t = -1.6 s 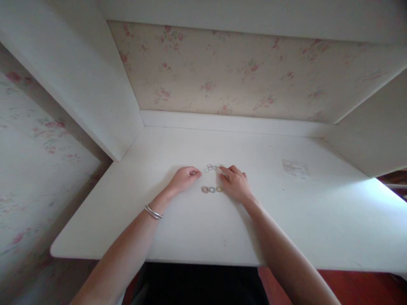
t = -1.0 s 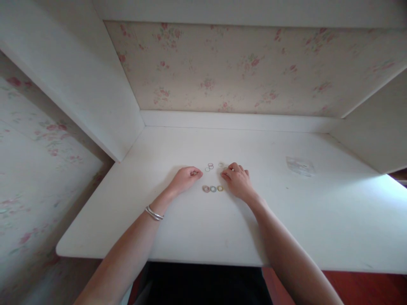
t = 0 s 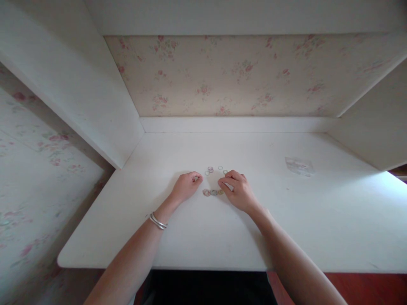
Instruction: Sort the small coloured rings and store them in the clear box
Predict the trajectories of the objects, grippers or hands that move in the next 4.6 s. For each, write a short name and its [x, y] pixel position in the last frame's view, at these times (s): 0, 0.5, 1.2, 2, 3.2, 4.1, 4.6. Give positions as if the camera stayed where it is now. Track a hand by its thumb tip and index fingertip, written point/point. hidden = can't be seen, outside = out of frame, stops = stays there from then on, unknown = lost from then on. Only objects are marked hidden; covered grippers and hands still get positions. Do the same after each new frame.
small pale blue ring: [207, 173] [209, 173] [210, 172] [216, 192] [213, 193] hidden hidden
small purple ring: [211, 171] [211, 171] [211, 171] [211, 171] [219, 183] [212, 193] [213, 192]
left hand: [203, 178]/[203, 180] [213, 171]/[214, 169] [212, 171]/[213, 171] [216, 194]/[217, 196] [205, 179]/[207, 180] [204, 177]/[205, 177] [204, 177]/[204, 177]
right hand: [221, 183]/[218, 184] [227, 175]/[223, 176] [228, 174]/[224, 176] [227, 176]/[222, 177] [222, 184]/[219, 186] [216, 195]/[213, 197] [217, 194]/[213, 196]

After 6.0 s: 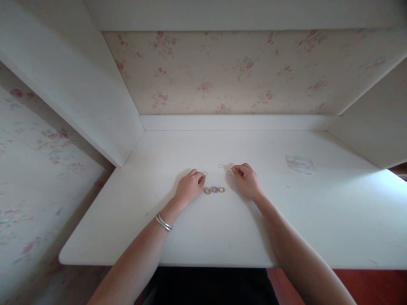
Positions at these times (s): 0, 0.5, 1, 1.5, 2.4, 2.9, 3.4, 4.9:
small mauve ring: [205, 174] [205, 176] [205, 178] [221, 185] [216, 188] hidden hidden hidden
small green ring: [233, 170] [228, 187] [228, 189] [228, 189] [228, 189] [228, 189] [228, 189] hidden
small yellow ring: [229, 173] [229, 173] [229, 173] [229, 173] [229, 173] [227, 171] [225, 170] [223, 189]
small green ring: [221, 166] [221, 166] [221, 166] [221, 166] [221, 166] [222, 164] [225, 168] [226, 188]
left hand: [204, 179]/[205, 179] [203, 179]/[205, 179] [204, 179]/[204, 181] [224, 184]/[224, 186] [211, 172]/[212, 173] [200, 175]/[201, 176] stops
right hand: [234, 169]/[231, 171] [232, 189]/[228, 190] [237, 185]/[232, 186] [241, 178]/[237, 180] [241, 179]/[236, 181] [224, 170]/[222, 166] [227, 171]/[225, 173] [230, 186]/[226, 187]

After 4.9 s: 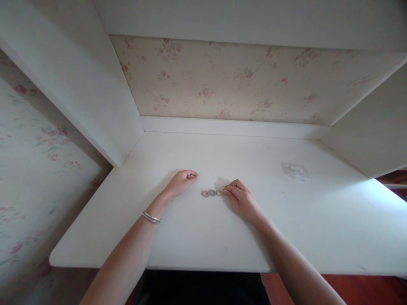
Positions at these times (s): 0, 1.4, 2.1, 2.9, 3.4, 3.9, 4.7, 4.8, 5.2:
clear plastic compartment box: [295, 171] [269, 166] [207, 174] [206, 175] [203, 173] [205, 174] [209, 176] [209, 176] [212, 177]
clear plastic lid: [295, 169] [269, 164] [208, 172] [221, 165] [244, 169] [254, 174] stops
left hand: [198, 178]/[199, 178] [199, 175]/[199, 172] [211, 184]/[203, 161] [214, 185]/[204, 160] [207, 180]/[199, 161] [206, 182]/[200, 164] [206, 185]/[203, 169] [206, 185]/[204, 169] [203, 185]/[206, 173]
right hand: [227, 190]/[223, 191] [265, 167]/[270, 160] [213, 183]/[211, 172] [232, 169]/[225, 170] [256, 165]/[251, 169] [264, 172]/[263, 173] [253, 169]/[251, 168] [249, 170]/[246, 168] [226, 178]/[220, 175]

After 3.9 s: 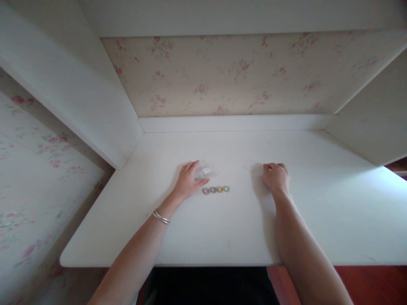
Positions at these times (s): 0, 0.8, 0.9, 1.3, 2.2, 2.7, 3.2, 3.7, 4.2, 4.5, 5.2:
clear plastic compartment box: [205, 171] [209, 173] [209, 173] [213, 174] stops
small pink ring: hidden hidden hidden [207, 191] [207, 191] [207, 191] [207, 191] [207, 191] [208, 191] [208, 191] [201, 175]
left hand: [207, 180]/[200, 162] [207, 182]/[203, 166] [207, 182]/[204, 167] [204, 183]/[207, 170] [206, 195]/[209, 194] [208, 193]/[210, 193] [208, 195]/[210, 195] [208, 195]/[209, 195] [208, 194]/[210, 194] [208, 192]/[209, 194] [202, 176]/[202, 176]
right hand: [266, 166]/[265, 167] [254, 164]/[252, 163] [250, 165]/[246, 164] [226, 175]/[221, 171] [228, 173]/[223, 169] [228, 173]/[223, 170] [228, 173]/[223, 172] [228, 173]/[223, 173] [228, 173]/[223, 173] [228, 173]/[223, 172] [214, 188]/[212, 189]

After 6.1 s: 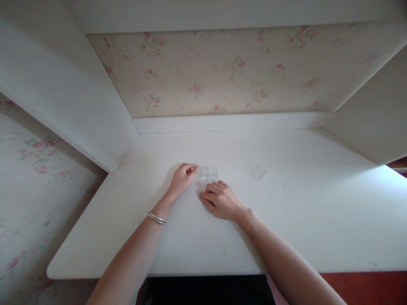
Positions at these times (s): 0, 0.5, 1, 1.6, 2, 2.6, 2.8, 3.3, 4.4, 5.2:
small pink ring: [200, 196] [201, 196] [205, 186] [213, 168] [206, 172] [207, 171] [207, 171] [207, 171] [207, 171] hidden
small pink ring: hidden hidden hidden hidden hidden [199, 197] [199, 197] [200, 196] [203, 188] [208, 170]
left hand: [197, 169]/[198, 168] [198, 181]/[200, 181] [199, 193]/[201, 195] [199, 199]/[202, 200] [199, 198]/[202, 200] [199, 195]/[200, 197] [198, 192]/[200, 195] [196, 179]/[198, 180] [199, 184]/[201, 186] [201, 198]/[201, 199]
right hand: [204, 199]/[203, 201] [203, 199]/[203, 201] [208, 186]/[204, 187] [212, 169]/[211, 169] [205, 171]/[203, 171] [220, 174]/[219, 176] [218, 177]/[216, 179] [204, 199]/[201, 200] [208, 190]/[205, 192] [210, 170]/[208, 170]

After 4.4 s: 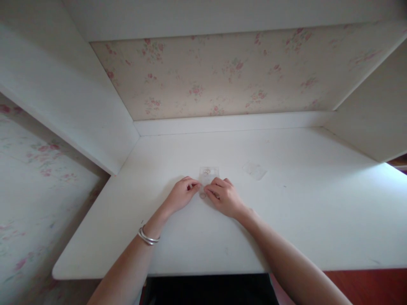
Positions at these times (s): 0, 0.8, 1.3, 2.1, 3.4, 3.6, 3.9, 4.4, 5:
small pink ring: [203, 188] [208, 171] [207, 172] hidden hidden hidden hidden hidden hidden
small pink ring: hidden [202, 196] [200, 189] [207, 170] [205, 173] [205, 173] hidden hidden hidden
small pink ring: hidden hidden [201, 195] [200, 198] [206, 173] [206, 173] hidden hidden hidden
left hand: [200, 185]/[202, 187] [201, 198]/[202, 200] [200, 189]/[200, 192] [205, 166]/[205, 168] [209, 198]/[211, 197] [209, 197]/[211, 197] [209, 197]/[211, 198] [208, 195]/[210, 196] [207, 187]/[209, 189]
right hand: [208, 190]/[205, 193] [210, 170]/[208, 171] [220, 172]/[217, 173] [203, 198]/[202, 201] [220, 176]/[219, 173] [217, 178]/[216, 173] [220, 177]/[216, 175] [220, 176]/[217, 173] [212, 194]/[210, 193]

